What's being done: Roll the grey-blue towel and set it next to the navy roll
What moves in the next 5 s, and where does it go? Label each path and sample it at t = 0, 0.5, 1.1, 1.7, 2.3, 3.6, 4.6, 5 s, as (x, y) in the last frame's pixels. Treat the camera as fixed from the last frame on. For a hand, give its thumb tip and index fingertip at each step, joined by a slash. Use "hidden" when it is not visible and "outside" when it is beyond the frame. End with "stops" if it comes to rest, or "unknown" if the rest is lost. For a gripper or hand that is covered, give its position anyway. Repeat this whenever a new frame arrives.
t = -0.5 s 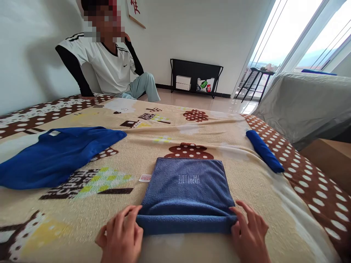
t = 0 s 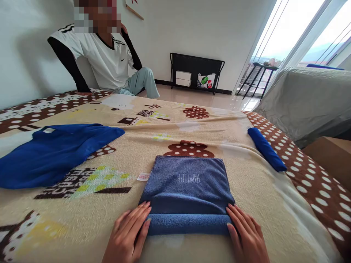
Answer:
left hand: (149, 223)/(156, 206) (147, 218)/(152, 204) (145, 182)/(145, 188) (161, 159)/(158, 158) (158, 153)/(157, 150) (151, 211)/(157, 192) (139, 219)/(151, 210) (171, 221)/(180, 205)
right hand: (227, 226)/(226, 209) (230, 218)/(227, 204) (225, 188)/(230, 194) (216, 160)/(219, 158) (219, 155)/(222, 152) (223, 222)/(219, 198) (234, 224)/(224, 213) (201, 226)/(197, 207)

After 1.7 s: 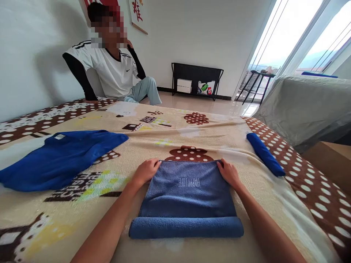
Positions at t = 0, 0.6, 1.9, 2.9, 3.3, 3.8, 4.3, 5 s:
left hand: (163, 164)/(160, 162) (160, 158)/(159, 155) (154, 214)/(159, 195) (142, 221)/(153, 212) (173, 223)/(181, 208) (181, 219)/(187, 200) (183, 209)/(189, 193) (173, 179)/(171, 166)
right hand: (216, 165)/(219, 163) (218, 160)/(222, 157) (222, 226)/(219, 201) (233, 227)/(224, 216) (201, 229)/(197, 210) (198, 220)/(197, 201) (195, 210)/(192, 196) (208, 185)/(209, 170)

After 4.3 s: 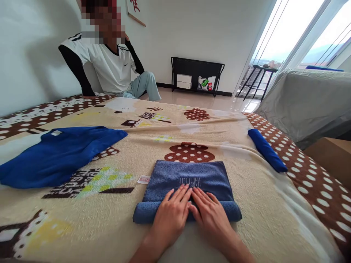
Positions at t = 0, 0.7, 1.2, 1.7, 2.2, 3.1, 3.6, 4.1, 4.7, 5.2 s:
grey-blue towel: (188, 194) (189, 194) (188, 193) (189, 189) (189, 203) (189, 200) (188, 200) (188, 214) (188, 203) (191, 198)
left hand: (184, 206)/(190, 190) (173, 176)/(171, 163) (151, 214)/(162, 197) (150, 210)/(160, 203) (171, 217)/(183, 201) (167, 193)/(167, 177) (148, 224)/(158, 206) (143, 214)/(154, 205) (170, 215)/(172, 192) (158, 198)/(166, 188)
right hand: (196, 207)/(193, 193) (209, 182)/(210, 166) (232, 212)/(224, 196) (230, 213)/(223, 206) (214, 221)/(203, 201) (212, 196)/(212, 182) (233, 227)/(225, 210) (233, 221)/(223, 206) (215, 214)/(213, 191) (228, 204)/(217, 189)

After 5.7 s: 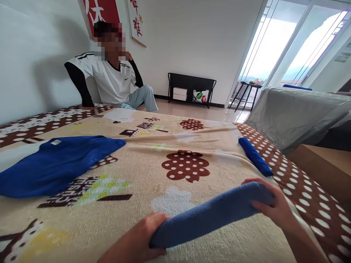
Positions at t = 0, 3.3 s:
grey-blue towel: (211, 215) (245, 155)
left hand: (158, 251)/(172, 228) (55, 170)/(46, 179)
right hand: (249, 199)/(245, 185) (273, 209)/(272, 195)

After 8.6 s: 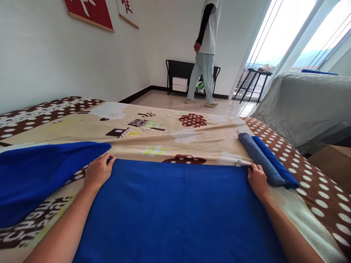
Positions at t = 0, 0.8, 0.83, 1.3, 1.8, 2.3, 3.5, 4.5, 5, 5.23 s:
royal blue towel: (181, 212) (180, 211) (180, 212) (180, 214) (181, 224) (181, 208) (177, 215) (179, 219) (179, 216) (179, 211)
left hand: (119, 161)/(115, 158) (152, 175)/(153, 164) (143, 174)/(144, 162) (118, 195)/(121, 179) (112, 244)/(120, 215) (172, 182)/(171, 170) outside/(112, 233) (71, 261)/(63, 236) (152, 215)/(151, 194) unknown
right hand: (244, 168)/(248, 165) (222, 180)/(221, 170) (231, 179)/(229, 169) (251, 198)/(249, 183) (274, 247)/(267, 220) (207, 183)/(207, 172) (249, 262)/(248, 231) outside/(287, 235) (222, 212)/(222, 192) (276, 218)/(271, 199)

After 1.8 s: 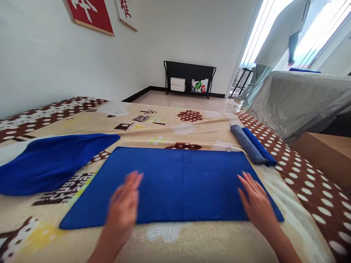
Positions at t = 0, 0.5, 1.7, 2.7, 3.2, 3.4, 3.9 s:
left hand: (132, 192)/(136, 173) (172, 161)/(171, 153) (131, 213)/(128, 193) (102, 208)/(92, 195) (158, 181)/(156, 169) unknown
right hand: (249, 198)/(247, 183) (201, 162)/(201, 154) (231, 211)/(232, 192) (262, 212)/(262, 195) (213, 180)/(213, 168) (254, 183)/(253, 173) (189, 165)/(189, 155)

